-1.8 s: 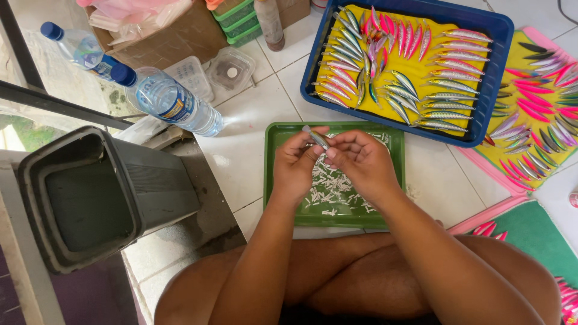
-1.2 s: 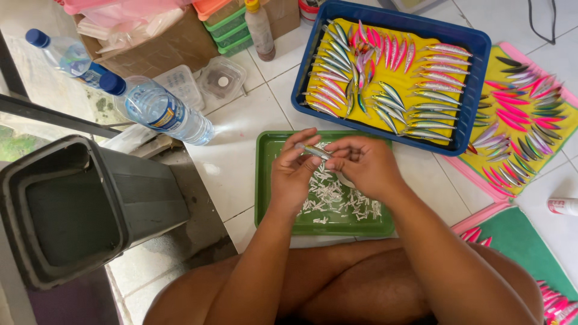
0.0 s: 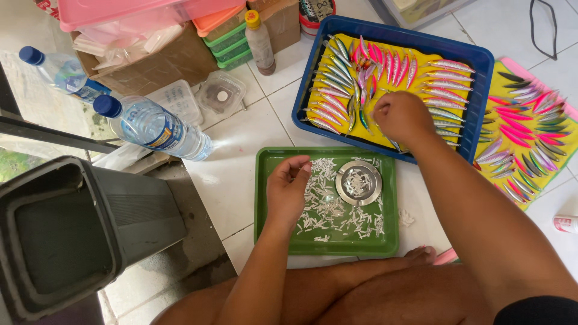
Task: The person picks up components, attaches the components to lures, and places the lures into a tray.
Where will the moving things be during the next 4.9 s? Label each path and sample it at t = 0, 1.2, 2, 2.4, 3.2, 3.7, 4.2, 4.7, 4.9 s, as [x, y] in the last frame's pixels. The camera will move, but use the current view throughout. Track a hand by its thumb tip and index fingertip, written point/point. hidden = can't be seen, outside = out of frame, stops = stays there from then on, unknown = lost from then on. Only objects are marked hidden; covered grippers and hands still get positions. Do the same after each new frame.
green-backed silver fishing lure: [364, 119] [322, 175] [284, 166] [283, 166] [285, 169] [284, 165] [308, 178] [301, 182] [300, 181]
left hand: [308, 169]/[308, 159] [307, 173]/[315, 168] [272, 157]/[279, 155] [272, 156]/[279, 154] [275, 156]/[280, 157] [292, 168]/[291, 165] [325, 180]/[327, 174] [320, 182]/[321, 178] [320, 181]/[321, 177]
right hand: [379, 112]/[375, 112] [336, 176]/[332, 167] [310, 197]/[310, 196] [310, 198]/[312, 198] [308, 194]/[304, 191] [321, 187]/[319, 177] [329, 184]/[332, 182] [324, 191]/[323, 188] [321, 190]/[322, 186]

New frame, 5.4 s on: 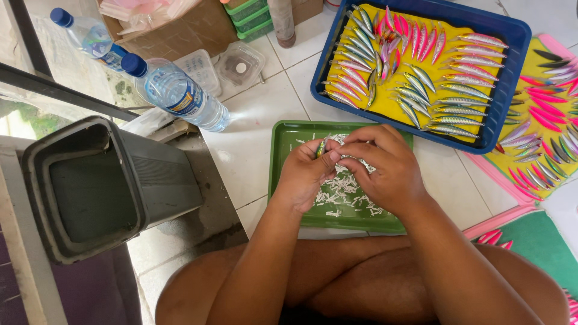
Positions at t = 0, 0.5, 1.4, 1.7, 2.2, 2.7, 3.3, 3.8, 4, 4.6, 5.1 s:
green-backed silver fishing lure: [321, 149] [321, 149] [320, 149] [312, 145] [310, 143] [307, 143] [309, 146] [314, 148] [314, 150] [317, 151] [312, 136]
small white component: hidden hidden hidden hidden hidden hidden hidden [335, 156] [335, 156] [335, 160] [350, 143]
left hand: [339, 152]/[340, 151] [339, 152]/[341, 151] [339, 149]/[339, 148] [331, 144]/[331, 141] [329, 142]/[328, 140] [326, 141]/[325, 137] [330, 146]/[328, 142] [336, 152]/[333, 151] [337, 154]/[334, 153] [340, 158]/[336, 157] [309, 136]/[321, 109]
right hand: [340, 154]/[338, 149] [341, 153]/[338, 149] [353, 149]/[351, 151] [374, 157]/[371, 157] [372, 166]/[368, 166] [374, 165]/[369, 164] [348, 153]/[335, 155] [343, 156]/[335, 160] [343, 156]/[337, 161] [341, 163]/[339, 166] [350, 148]/[355, 139]

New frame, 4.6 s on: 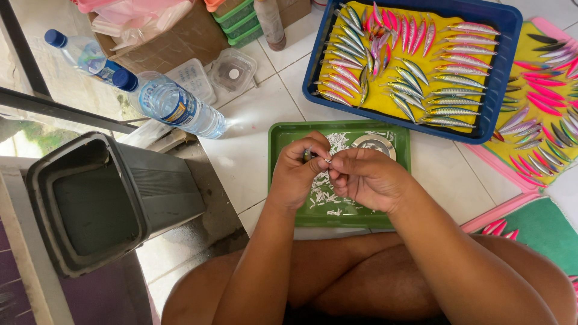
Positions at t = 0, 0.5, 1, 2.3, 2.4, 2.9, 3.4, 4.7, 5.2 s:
green-backed silver fishing lure: [308, 153] [302, 138] [310, 138] [317, 138] stops
small white component: [328, 161] [340, 143] hidden hidden hidden hidden hidden hidden hidden
left hand: [331, 159]/[328, 158] [299, 138]/[310, 112] [312, 143]/[304, 124] [321, 142]/[314, 128] stops
right hand: [334, 163]/[333, 166] [340, 148]/[345, 139] [331, 148]/[331, 147] [334, 144]/[333, 146] [335, 143]/[333, 146] [337, 142]/[333, 145] [335, 143]/[332, 145] [334, 144]/[329, 143] [332, 146]/[327, 147]

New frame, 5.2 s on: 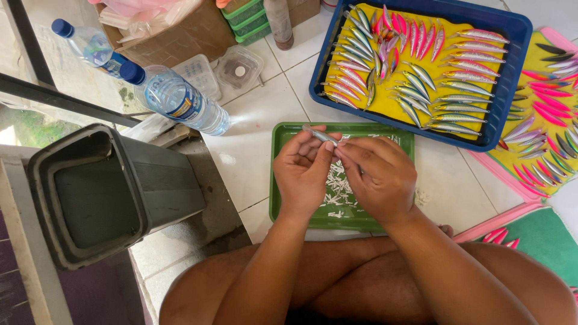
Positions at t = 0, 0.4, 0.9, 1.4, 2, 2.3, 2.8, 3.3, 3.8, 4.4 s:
green-backed silver fishing lure: [324, 137] [324, 137] [323, 143] [326, 145] [326, 144] [326, 144] [327, 146] [326, 144] [319, 135] [343, 144]
left hand: [331, 144]/[324, 127] [329, 142]/[324, 127] [326, 147]/[322, 134] [326, 147]/[323, 135] [330, 149]/[327, 136] [332, 151]/[329, 137] [331, 149]/[326, 137] [331, 150]/[326, 138] [320, 142]/[316, 130] [343, 154]/[337, 136]
right hand: [340, 147]/[336, 147] [339, 149]/[338, 147] [339, 155]/[335, 156] [338, 155]/[340, 156] [338, 156]/[338, 159] [339, 156]/[337, 158] [341, 155]/[337, 151] [340, 152]/[335, 149] [332, 155]/[330, 141] [355, 139]/[354, 128]

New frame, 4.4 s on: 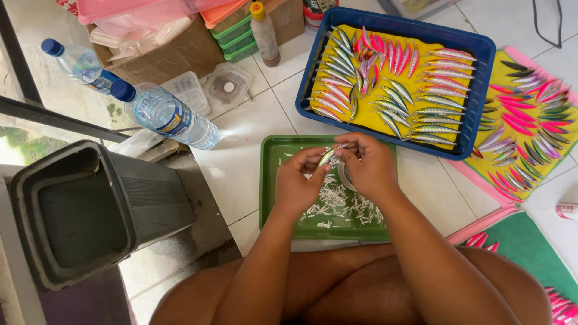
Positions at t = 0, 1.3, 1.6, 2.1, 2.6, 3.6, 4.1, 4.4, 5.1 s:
green-backed silver fishing lure: [327, 156] [362, 108] [361, 107] [364, 111] stops
dark olive and gold fishing lure: [353, 94] [353, 94] [353, 94] [352, 99] [334, 176] [306, 185] [275, 150] [279, 147] [286, 150]
left hand: [328, 166]/[322, 149] [312, 158]/[310, 148] [311, 158]/[310, 147] [311, 157]/[312, 148] [336, 177]/[339, 169] [307, 183]/[314, 176] [286, 152]/[292, 150] [288, 149]/[291, 145] [293, 152]/[297, 149]
right hand: [339, 151]/[337, 140] [367, 121]/[370, 116] [364, 114]/[368, 110] [374, 105]/[372, 105] [357, 166]/[353, 164] [320, 200]/[319, 198] [317, 186]/[314, 182] [315, 190]/[318, 191] [320, 185]/[317, 186]

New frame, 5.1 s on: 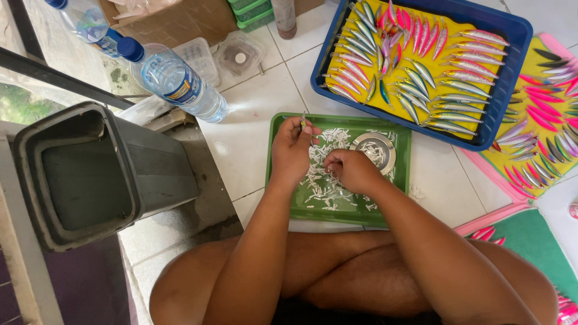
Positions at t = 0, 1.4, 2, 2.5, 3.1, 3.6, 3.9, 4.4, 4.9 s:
dark olive and gold fishing lure: [303, 125] [319, 145] [318, 146] [316, 147] [319, 147] [303, 139] stops
left hand: [307, 129]/[311, 127] [342, 143]/[341, 141] [343, 146]/[340, 143] [340, 146]/[339, 143] [341, 148]/[339, 145] [326, 135]/[324, 132] stops
right hand: [331, 167]/[327, 168] [351, 130]/[351, 130] [346, 136]/[342, 139] [344, 138]/[338, 142] [346, 143]/[343, 143] [370, 149]/[368, 147] [374, 156]/[371, 156] [373, 155]/[367, 157] [374, 153]/[366, 155]

